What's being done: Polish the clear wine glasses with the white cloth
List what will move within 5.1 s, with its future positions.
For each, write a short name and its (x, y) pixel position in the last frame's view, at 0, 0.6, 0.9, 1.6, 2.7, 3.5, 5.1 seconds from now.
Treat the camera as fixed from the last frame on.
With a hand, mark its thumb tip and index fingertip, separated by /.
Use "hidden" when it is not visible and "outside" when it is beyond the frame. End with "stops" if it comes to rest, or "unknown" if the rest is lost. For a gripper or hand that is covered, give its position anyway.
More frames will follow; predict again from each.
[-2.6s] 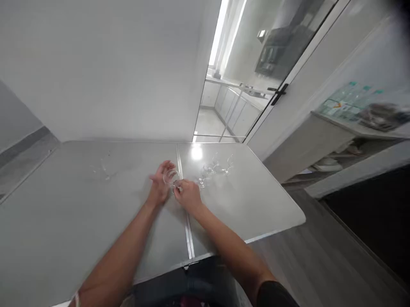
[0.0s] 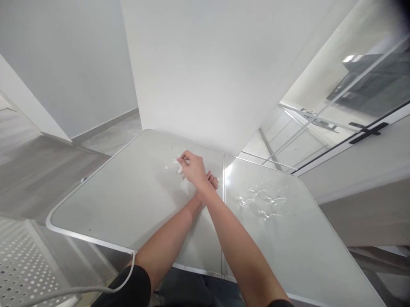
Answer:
white cloth: (182, 172) (244, 197) (229, 183) (220, 187) (221, 190) (225, 187) hidden
clear wine glass: (175, 165) (225, 182) (215, 175) (207, 162) (212, 190) stops
left hand: (212, 170)/(208, 182) (231, 192)/(228, 192) (223, 182)/(219, 180) (213, 170)/(210, 171) (207, 196)/(204, 193) (210, 193)/(207, 190) (211, 193)/(208, 190)
right hand: (179, 158)/(183, 163) (256, 187)/(255, 179) (232, 180)/(231, 174) (225, 189)/(221, 185) (226, 197)/(224, 179) (235, 189)/(228, 178) unknown

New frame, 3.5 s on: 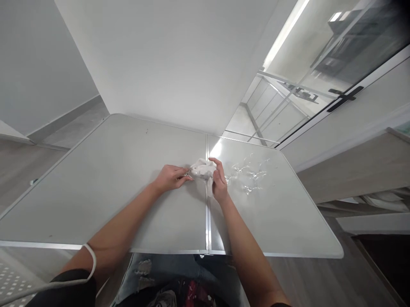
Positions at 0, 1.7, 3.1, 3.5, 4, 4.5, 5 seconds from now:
white cloth: (204, 170) hidden (203, 178) (207, 177) (210, 163) (210, 173) (204, 165)

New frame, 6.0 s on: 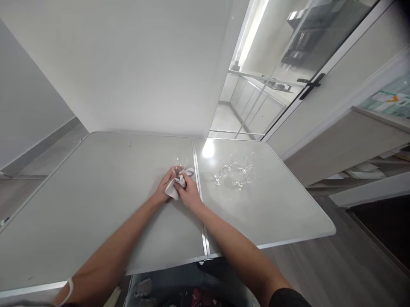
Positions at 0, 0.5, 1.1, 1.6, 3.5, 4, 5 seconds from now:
white cloth: (176, 185) (177, 186) (177, 198) (191, 179) hidden (268, 196) (274, 197)
clear wine glass: (179, 168) (172, 172) (175, 176) (167, 172) hidden (269, 181) (263, 179)
left hand: (174, 174)/(179, 170) (174, 177)/(172, 165) (176, 183)/(173, 166) (172, 174)/(166, 161) (177, 175)/(165, 182) stops
right hand: (173, 184)/(174, 175) (173, 186)/(174, 178) (176, 183)/(178, 188) (187, 182)/(186, 182) unknown

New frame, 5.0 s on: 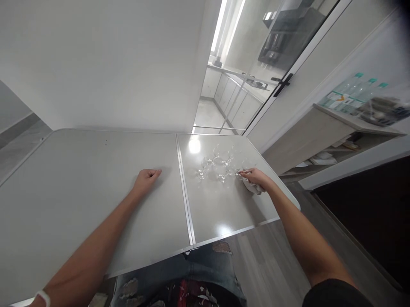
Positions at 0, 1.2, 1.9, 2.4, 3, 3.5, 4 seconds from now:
white cloth: (252, 186) (223, 197) (163, 184) (170, 173) (166, 176) (167, 174) (162, 177)
left hand: (161, 172)/(149, 177) (161, 171)/(149, 179) (154, 168)/(156, 162) (162, 176)/(162, 164) (160, 174)/(158, 164) (155, 170)/(156, 166) (146, 169)/(148, 165)
right hand: (239, 174)/(242, 176) (224, 206)/(212, 187) (172, 175)/(170, 178) (179, 168)/(181, 173) (169, 178)/(174, 176) (173, 179)/(179, 170) (175, 177)/(174, 171)

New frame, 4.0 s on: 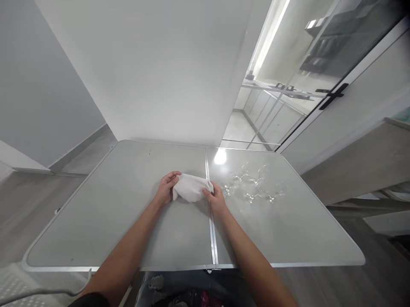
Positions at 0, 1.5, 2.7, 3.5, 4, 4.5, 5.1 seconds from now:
white cloth: (192, 188) (236, 216) (251, 222) (178, 189) (165, 185) (246, 214) (270, 208)
clear wine glass: (251, 195) (251, 195) (252, 196) (176, 170) (163, 168) stops
clear wine glass: (274, 196) (274, 196) (274, 196) (274, 196) (274, 196) (274, 196) (277, 188)
clear wine glass: (227, 189) (227, 189) hidden (145, 165) stops
left hand: (179, 178)/(180, 175) (226, 194)/(223, 186) unknown
right hand: (203, 189)/(202, 183) (244, 211)/(238, 209) (246, 202)/(253, 206) (175, 176)/(175, 179) (163, 175)/(164, 171) (242, 198)/(244, 201) (268, 194)/(270, 194)

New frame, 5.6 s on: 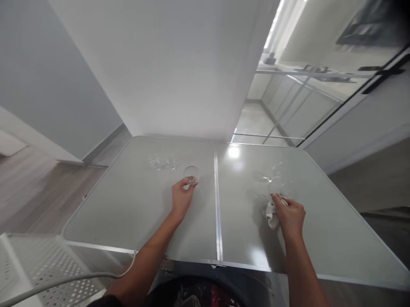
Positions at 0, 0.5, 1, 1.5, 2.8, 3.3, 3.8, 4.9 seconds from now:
white cloth: (272, 214) (175, 198) (178, 199) (271, 192) (213, 210) (240, 191) (226, 180) (223, 195)
clear wine glass: (282, 191) (173, 174) (173, 178) (171, 175) stops
clear wine glass: (191, 177) (150, 172) (147, 177) (150, 176) stops
clear wine glass: (274, 175) (274, 175) (274, 175) (274, 173) (181, 186) (182, 182) (211, 182) (216, 195)
left hand: (198, 182)/(197, 181) (156, 178)/(156, 177) (152, 185)/(148, 176) (166, 212)/(171, 217) (167, 207)/(173, 209) (188, 188)/(180, 179) (211, 190)/(208, 178) (218, 205)/(215, 192)
right hand: (271, 194)/(272, 197) (172, 183)/(173, 184) (178, 186)/(181, 179) (268, 179)/(278, 179) (217, 197)/(216, 198) (243, 191)/(246, 193) (227, 183)/(230, 184) (229, 197)/(221, 180)

